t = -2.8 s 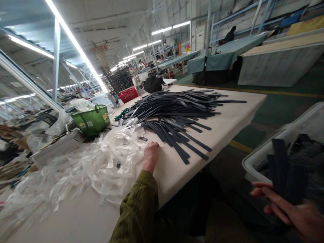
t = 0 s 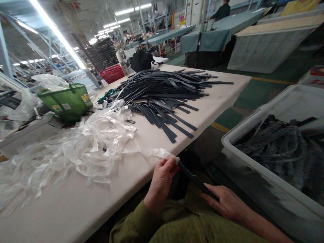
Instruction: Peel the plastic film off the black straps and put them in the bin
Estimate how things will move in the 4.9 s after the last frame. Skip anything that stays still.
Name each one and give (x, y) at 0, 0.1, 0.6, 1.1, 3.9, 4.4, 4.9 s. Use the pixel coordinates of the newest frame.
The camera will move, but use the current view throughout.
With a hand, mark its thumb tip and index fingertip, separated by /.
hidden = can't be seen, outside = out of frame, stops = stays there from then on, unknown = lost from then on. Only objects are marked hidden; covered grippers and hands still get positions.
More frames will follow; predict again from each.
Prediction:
bunch of black straps: (202, 187) (203, 186) (207, 187) (203, 188) hidden hidden (260, 190)
black strap: (184, 170) (183, 168) (186, 167) (184, 172) (189, 163) (191, 166) (193, 169)
clear plastic film sleeve: (162, 154) (162, 154) (161, 154) (164, 155) (163, 140) (170, 147) (179, 155)
left hand: (173, 157)/(174, 159) (171, 157)/(171, 159) (171, 158)/(170, 160) (173, 160)/(173, 162) (233, 207)/(230, 197) unknown

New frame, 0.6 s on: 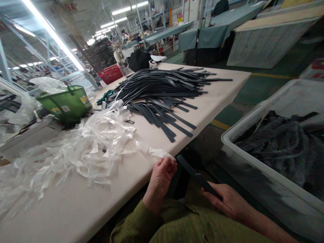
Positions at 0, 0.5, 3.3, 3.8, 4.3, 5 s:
bunch of black straps: (207, 186) (203, 187) hidden hidden (260, 187) (267, 205)
black strap: (185, 165) (183, 171) (188, 162) (190, 165) (193, 168) (194, 172)
clear plastic film sleeve: (159, 153) (163, 155) (162, 139) (169, 146) (178, 154) (194, 172)
left hand: (169, 157)/(169, 159) (172, 160)/(172, 162) (233, 205)/(230, 195) unknown

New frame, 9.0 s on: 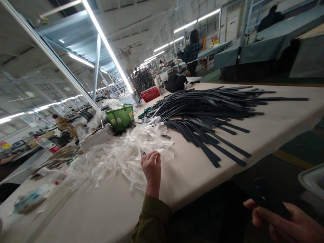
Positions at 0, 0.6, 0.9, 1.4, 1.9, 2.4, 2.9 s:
bunch of black straps: (271, 201) (182, 164) (185, 156) (190, 160) (192, 149) (189, 132) (187, 125)
clear plastic film sleeve: (154, 151) (169, 168) (167, 167) (181, 176) (204, 186) (200, 182) (195, 179)
left hand: (159, 155)/(160, 155) (169, 177)/(173, 178) (158, 173)/(161, 169) (190, 177)/(187, 174) (207, 190)/(205, 188) (218, 217)/(217, 217) (214, 223)/(216, 226)
right hand: (253, 204)/(248, 206) (175, 173)/(185, 179) (178, 165)/(186, 169) (182, 169)/(191, 173) (184, 157)/(195, 161) (183, 140)/(189, 140) (179, 133)/(185, 134)

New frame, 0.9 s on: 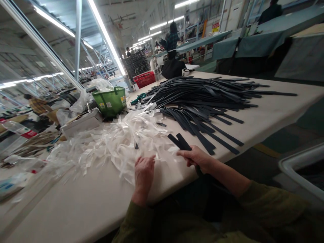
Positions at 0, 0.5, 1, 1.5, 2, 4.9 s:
bunch of black straps: (183, 144) (190, 148) (193, 137) (190, 119) (187, 112) hidden
clear plastic film sleeve: (163, 155) (179, 164) (202, 173) (197, 169) (192, 166) (202, 160)
left hand: (153, 161)/(156, 157) (187, 165)/(185, 161) (206, 177)/(202, 175) (212, 200)/(210, 199) (207, 205)/(207, 206) outside/(283, 242)
right hand: (176, 153)/(183, 157) (182, 157)/(189, 161) (184, 145)/(194, 149) (183, 128)/(189, 128) (178, 121)/(185, 122) unknown

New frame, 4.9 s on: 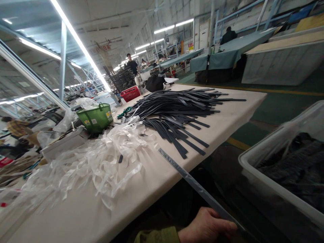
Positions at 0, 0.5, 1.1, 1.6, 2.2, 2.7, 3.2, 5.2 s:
bunch of black straps: hidden hidden outside outside outside (265, 185) (264, 201) (260, 187)
black strap: (202, 192) (201, 187) (212, 199) (217, 202) (183, 186) (213, 214) (234, 200) hidden
clear plastic film sleeve: (175, 164) (175, 160) (187, 173) (195, 179) (183, 186) (205, 232) hidden hidden
left hand: (239, 227)/(235, 227) (243, 229)/(239, 229) (230, 212)/(230, 216) (233, 215)/(233, 216) (146, 133)/(150, 130) (215, 196)/(223, 202) (233, 206)/(229, 213) unknown

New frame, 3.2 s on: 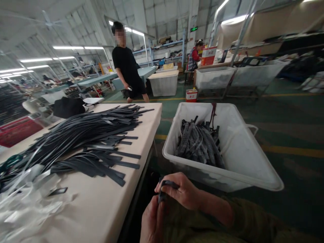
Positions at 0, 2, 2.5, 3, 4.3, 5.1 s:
bunch of black straps: (171, 184) (163, 179) (125, 198) (127, 195) (96, 207) (87, 191)
clear plastic film sleeve: hidden hidden hidden hidden outside (98, 224)
right hand: (162, 187)/(158, 193) (160, 183)/(146, 195) (130, 210)/(130, 217) (128, 201)/(130, 216) outside (73, 231)/(87, 226)

